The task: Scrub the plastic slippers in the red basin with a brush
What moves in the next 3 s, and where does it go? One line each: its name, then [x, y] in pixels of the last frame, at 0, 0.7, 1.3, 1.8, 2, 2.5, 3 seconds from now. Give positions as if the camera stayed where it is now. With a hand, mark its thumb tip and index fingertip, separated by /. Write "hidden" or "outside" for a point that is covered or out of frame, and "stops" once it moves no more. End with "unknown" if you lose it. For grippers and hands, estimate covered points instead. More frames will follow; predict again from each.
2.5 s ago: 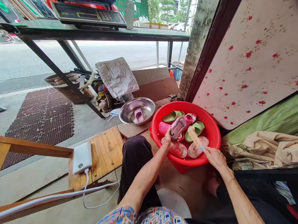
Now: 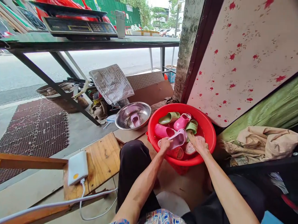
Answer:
light purple plastic slipper: [177, 139] [175, 138] [180, 132] [180, 125] [181, 123] [180, 126] [180, 126]
wooden scrub brush with blue band: [190, 136] [187, 138] [192, 129] [180, 127] [181, 126] [197, 129] [193, 131]
left hand: [172, 141]/[172, 142] [172, 140]/[172, 139] [172, 138]/[175, 132] [173, 129]/[172, 127] [170, 130]/[169, 126] [172, 129]/[173, 127] [176, 129]/[174, 128]
right hand: [193, 144]/[191, 134] [195, 146]/[193, 143] [198, 137]/[196, 135] [189, 136]/[188, 134] [191, 133]/[191, 132] [203, 135]/[205, 138] [198, 136]/[200, 140]

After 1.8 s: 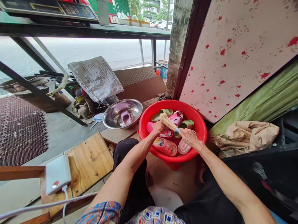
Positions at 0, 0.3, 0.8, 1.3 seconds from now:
wooden scrub brush with blue band: [171, 124] [172, 123] [188, 125] [184, 127]
right hand: [180, 133]/[179, 130] [182, 130]/[182, 128] [194, 131]/[196, 134] [189, 132]/[191, 135]

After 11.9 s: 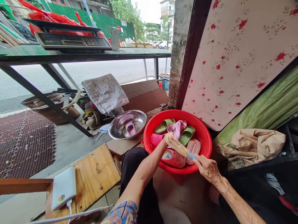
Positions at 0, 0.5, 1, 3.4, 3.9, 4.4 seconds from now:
wooden scrub brush with blue band: [180, 148] [184, 132] [187, 134] [181, 130] [193, 132] [186, 134]
right hand: [195, 159]/[192, 155] [196, 143]/[194, 142] [196, 144]/[196, 143] [189, 142]/[188, 142] [199, 141]/[198, 143] [196, 144]/[194, 143]

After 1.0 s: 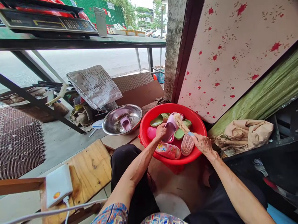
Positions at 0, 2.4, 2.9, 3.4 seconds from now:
wooden scrub brush with blue band: [183, 127] [177, 124] [189, 125] [182, 128]
right hand: [192, 137]/[191, 136] [185, 135]/[184, 135] [195, 134]/[193, 136] [192, 136]/[190, 136]

